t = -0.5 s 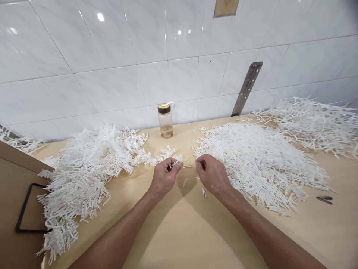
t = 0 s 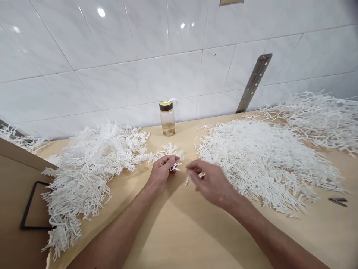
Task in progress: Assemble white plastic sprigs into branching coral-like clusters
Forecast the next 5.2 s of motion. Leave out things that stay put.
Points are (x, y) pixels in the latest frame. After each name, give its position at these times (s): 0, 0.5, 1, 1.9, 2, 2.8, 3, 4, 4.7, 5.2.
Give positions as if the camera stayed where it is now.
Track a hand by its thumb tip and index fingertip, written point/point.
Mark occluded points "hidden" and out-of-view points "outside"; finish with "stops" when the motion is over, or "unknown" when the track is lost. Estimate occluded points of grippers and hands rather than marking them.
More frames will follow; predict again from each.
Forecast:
white plastic branching cluster: (169, 156) (164, 154) (167, 157) (174, 159) (173, 164) (168, 154) (165, 165) (168, 169) (167, 164) (169, 166)
left hand: (178, 156)/(179, 160) (173, 161)/(178, 159) (183, 178)/(188, 154) (179, 170)/(189, 161) (166, 157)/(172, 153) (142, 147)/(138, 150) (145, 162)/(145, 163) (166, 163)/(162, 159) (150, 152)/(148, 157) (145, 155)/(144, 157)
right hand: (192, 171)/(188, 172) (200, 164)/(194, 162) (183, 174)/(181, 170) (186, 169)/(188, 174) (185, 169)/(187, 174) (198, 154)/(199, 158) (185, 170)/(186, 174) (181, 166)/(179, 163) (188, 161)/(189, 164) (198, 170)/(200, 173)

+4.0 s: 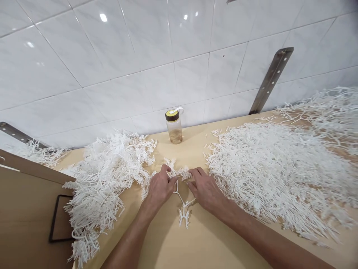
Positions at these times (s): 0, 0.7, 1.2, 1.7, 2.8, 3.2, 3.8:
white plastic branching cluster: (178, 183) (177, 179) (179, 181) (182, 188) (182, 181) (186, 180) (177, 183)
left hand: (175, 176)/(171, 171) (159, 165)/(157, 170) (154, 167)/(154, 169) (180, 177)/(178, 185) (187, 182)/(187, 184) (188, 179)/(185, 181) (185, 185)/(182, 197)
right hand: (191, 180)/(188, 176) (198, 178)/(200, 180) (210, 190)/(212, 194) (204, 195)/(204, 200) (200, 197)/(203, 203) (199, 205)/(203, 214) (202, 197)/(199, 197)

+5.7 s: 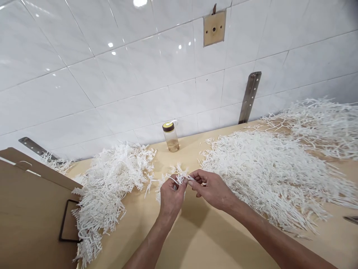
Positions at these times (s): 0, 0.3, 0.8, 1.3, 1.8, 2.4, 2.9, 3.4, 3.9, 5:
left hand: (188, 178)/(185, 185) (190, 177)/(185, 187) (188, 177)/(182, 185) (188, 180)/(180, 190) (190, 184)/(183, 193) (186, 183)/(181, 193) (188, 184)/(185, 194) stops
right hand: (189, 182)/(189, 182) (195, 174)/(192, 178) (191, 179)/(190, 181) (193, 181)/(191, 184) (195, 181)/(194, 184) (205, 172)/(203, 174) (193, 183)/(191, 186) (195, 182)/(194, 186) (203, 174)/(201, 173) (194, 188)/(194, 193)

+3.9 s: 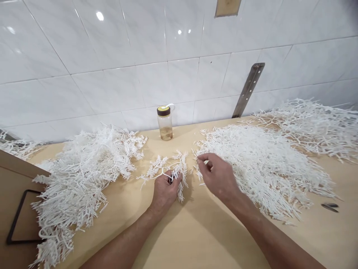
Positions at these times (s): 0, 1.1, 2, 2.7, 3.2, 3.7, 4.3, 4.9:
right hand: (200, 162)/(198, 161) (188, 178)/(187, 183) (198, 166)/(196, 171) (188, 175)/(185, 177) (187, 175)/(184, 177) (185, 178)/(185, 183) stops

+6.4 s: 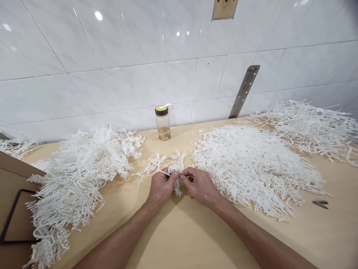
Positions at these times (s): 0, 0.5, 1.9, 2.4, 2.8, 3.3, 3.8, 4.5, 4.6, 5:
left hand: (179, 172)/(175, 180) (178, 174)/(175, 180) (179, 171)/(174, 179) (180, 172)/(175, 180) (178, 172)/(174, 181) (175, 166)/(177, 175) (179, 170)/(174, 182) (183, 171)/(178, 184) (184, 172)/(178, 183) (184, 175)/(180, 185)
right hand: (183, 176)/(180, 179) (182, 179)/(181, 184) (182, 177)/(181, 181) (184, 176)/(181, 180) (184, 178)/(186, 180) (193, 165)/(194, 169) (180, 179)/(180, 183) (183, 172)/(183, 175) (183, 171)/(184, 175) (183, 175)/(185, 179)

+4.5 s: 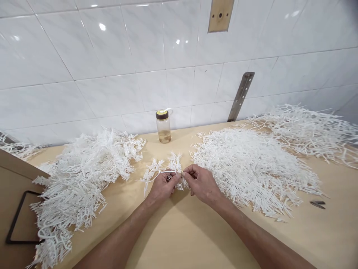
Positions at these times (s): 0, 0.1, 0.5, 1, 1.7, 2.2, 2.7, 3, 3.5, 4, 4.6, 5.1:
left hand: (183, 172)/(178, 185) (184, 173)/(179, 184) (184, 176)/(181, 186) (185, 180)/(184, 188) (185, 178)/(178, 189) (186, 177)/(176, 187) (180, 173)/(176, 185) (180, 175)/(179, 185) (183, 178)/(182, 186) (182, 178)/(177, 189) (178, 175)/(176, 185) (180, 175)/(178, 185)
right hand: (183, 173)/(184, 177) (183, 173)/(184, 176) (183, 176)/(186, 180) (186, 177)/(186, 181) (186, 177)/(185, 182) (187, 176)/(185, 180) (212, 158)/(210, 158) (193, 167)/(191, 168) (186, 175)/(184, 179) (187, 179)/(186, 183) (198, 167)/(198, 169) (189, 171)/(188, 173)

